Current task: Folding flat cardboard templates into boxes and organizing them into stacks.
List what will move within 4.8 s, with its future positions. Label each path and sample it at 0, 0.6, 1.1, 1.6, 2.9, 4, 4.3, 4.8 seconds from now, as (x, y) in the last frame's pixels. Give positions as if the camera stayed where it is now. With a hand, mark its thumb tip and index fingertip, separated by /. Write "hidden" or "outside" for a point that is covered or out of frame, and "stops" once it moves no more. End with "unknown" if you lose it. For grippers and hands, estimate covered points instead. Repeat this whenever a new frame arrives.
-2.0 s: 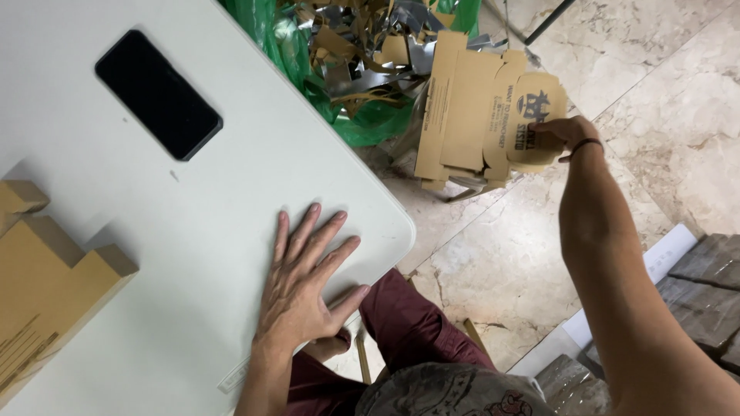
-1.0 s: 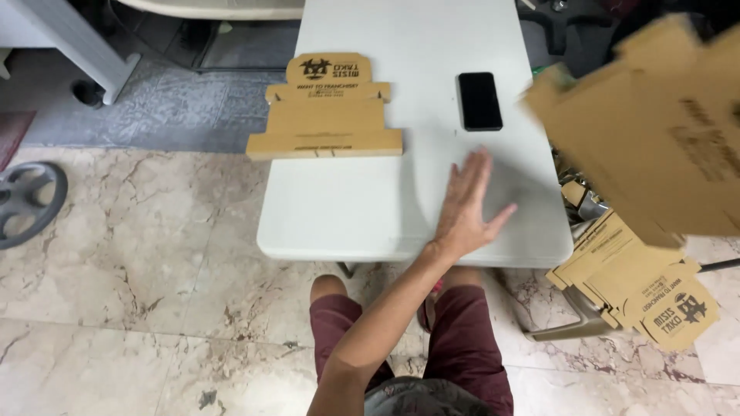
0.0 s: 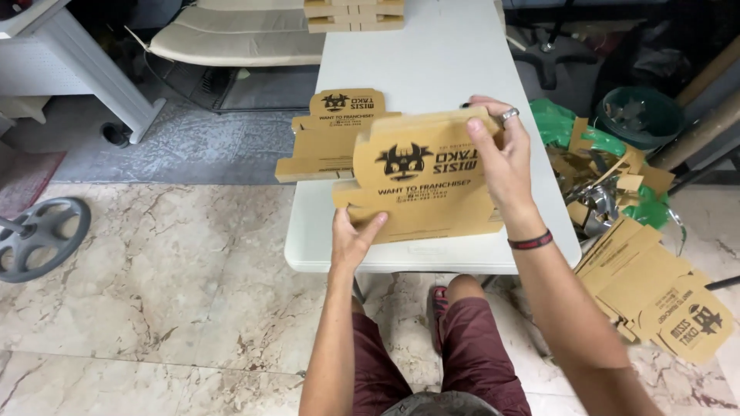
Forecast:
bundle of flat brown printed cardboard box templates: (422, 185) (433, 195) (428, 184) (430, 200) (417, 350) (382, 290) (370, 365) (367, 378)
left hand: (385, 211)/(363, 198) (390, 219)/(390, 221) (391, 217)/(392, 219) (387, 223)/(377, 209) (431, 381)/outside (342, 321)/(332, 314) (305, 369)/(282, 373) (307, 374)/(318, 354)
right hand: (467, 121)/(472, 102) (676, 84)/(649, 50) (375, 155)/(375, 109) (420, 205)/(450, 177) (508, 394)/(456, 402) (428, 284)/(459, 301) (430, 282)/(449, 282) (364, 298)/(376, 314)

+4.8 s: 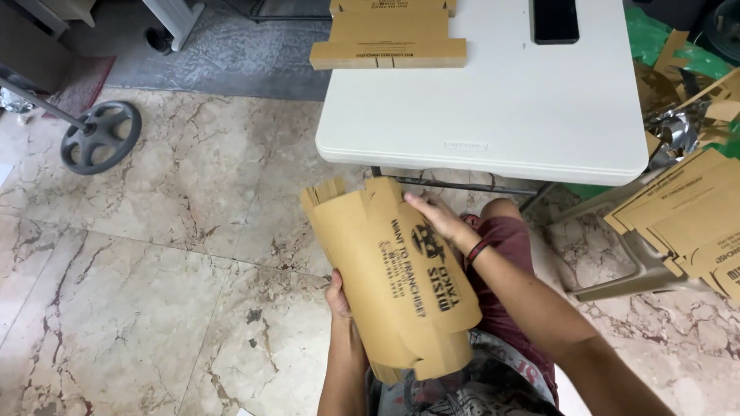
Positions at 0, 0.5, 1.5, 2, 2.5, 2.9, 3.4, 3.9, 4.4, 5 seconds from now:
bundle of flat brown printed cardboard box templates: (393, 277) (393, 289) (396, 295) (402, 305) (404, 305) (404, 298) (403, 296) stops
left hand: (337, 271)/(349, 256) (365, 235)/(339, 203) (341, 243)/(336, 277) (326, 256)/(324, 294) (324, 264)/(333, 298) (321, 267)/(323, 302) stops
right hand: (399, 196)/(409, 218) (394, 239)/(431, 249) (419, 264)/(424, 240) (466, 300)/(453, 293) (466, 304)/(450, 298) (452, 270)/(432, 259) (458, 299)/(436, 274) (456, 297)/(435, 276) (453, 302)/(429, 274) (448, 290)/(429, 270)

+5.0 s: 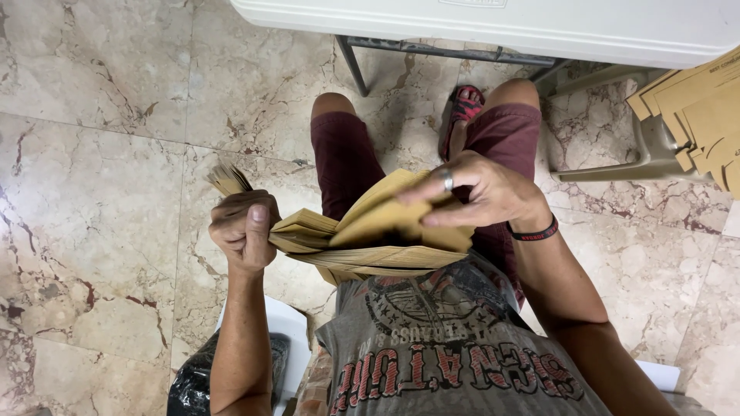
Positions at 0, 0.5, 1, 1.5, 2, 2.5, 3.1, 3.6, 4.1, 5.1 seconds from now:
bundle of flat brown printed cardboard box templates: (364, 237) (363, 238) (362, 236) (365, 234) (387, 194) (386, 206) (382, 209) (381, 215) stops
left hand: (257, 204)/(270, 240) (258, 205)/(271, 239) (258, 206)/(272, 239) (258, 194)/(275, 230) (302, 120)/(302, 178) (289, 144)/(294, 201) (279, 159)/(285, 208) (277, 165)/(278, 212) (278, 167)/(274, 212) (280, 170)/(292, 208)
right hand: (428, 233)/(404, 211) (434, 261)/(406, 227) (429, 246)/(405, 222) (432, 215)/(412, 195) (472, 160)/(462, 136) (467, 174)/(456, 164) (474, 269)/(439, 190) (456, 258)/(436, 192) (457, 257)/(434, 192) (447, 194)/(442, 185)

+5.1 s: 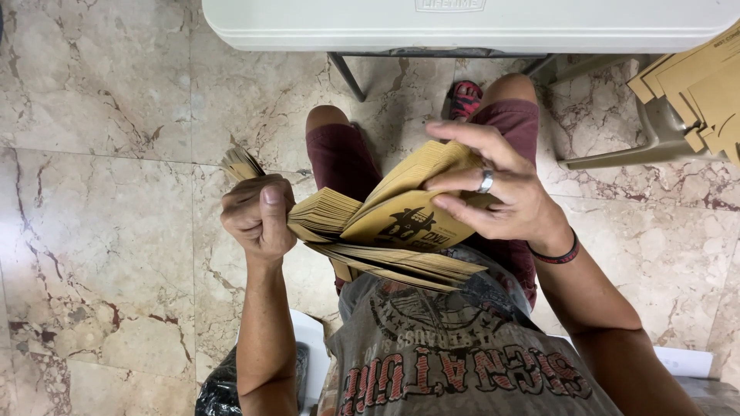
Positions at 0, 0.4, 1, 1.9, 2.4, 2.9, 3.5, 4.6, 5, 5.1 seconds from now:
left hand: (271, 190)/(288, 225) (270, 185)/(270, 227) (271, 191)/(271, 230) (275, 190)/(274, 229) (275, 195)/(274, 230) (278, 194)/(273, 229) (282, 191)/(275, 228) (286, 186)/(279, 224) stops
right hand: (439, 200)/(431, 192) (459, 269)/(410, 193) (442, 274)/(411, 196) (432, 287)/(400, 206) (435, 275)/(401, 209) (420, 230)/(409, 198) (429, 291)/(394, 213) (422, 211)/(383, 211) (418, 298)/(387, 209) (417, 295)/(388, 210)

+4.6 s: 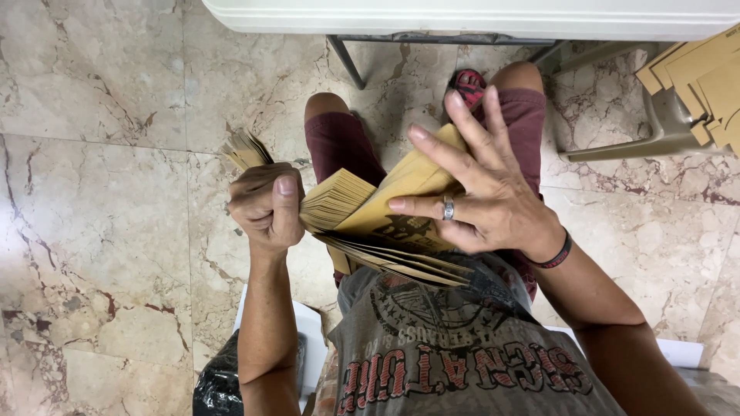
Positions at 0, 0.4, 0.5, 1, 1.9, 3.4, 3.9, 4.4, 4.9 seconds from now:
left hand: (287, 177)/(279, 217) (288, 174)/(283, 216) (289, 174)/(284, 217) (289, 177)/(280, 216) (297, 168)/(292, 215) (307, 184)/(290, 220) (305, 181)/(294, 218) (308, 173)/(303, 214) (310, 173)/(301, 211)
right hand: (427, 204)/(388, 204) (423, 294)/(393, 202) (421, 290)/(394, 203) (425, 282)/(395, 209) (415, 293)/(393, 208) (412, 242)/(405, 220) (410, 240)/(442, 229) (428, 278)/(395, 216) (421, 283)/(394, 213)

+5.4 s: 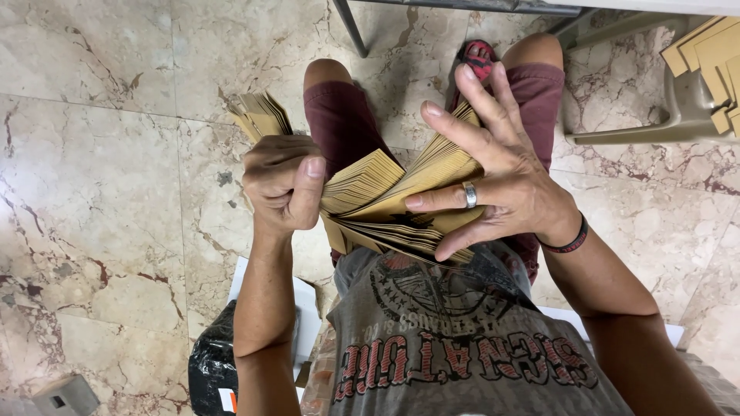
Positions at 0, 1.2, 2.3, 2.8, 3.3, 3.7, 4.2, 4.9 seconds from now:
bundle of flat brown printed cardboard box templates: (382, 202) (383, 203) (384, 203) (383, 202) (395, 199) (400, 191) (403, 173) outside
left hand: (317, 153)/(302, 193) (320, 157)/(298, 193) (324, 157)/(304, 196) (325, 159)/(300, 197) (356, 129)/(329, 176) (470, 144)/(436, 150) (329, 158)/(312, 135) (276, 29)/outside
right hand: (432, 257)/(408, 200) (435, 255)/(413, 201) (428, 272)/(401, 206) (432, 269)/(402, 211) (452, 225)/(465, 153) (419, 112)/(402, 104) (341, 125)/(389, 118) outside

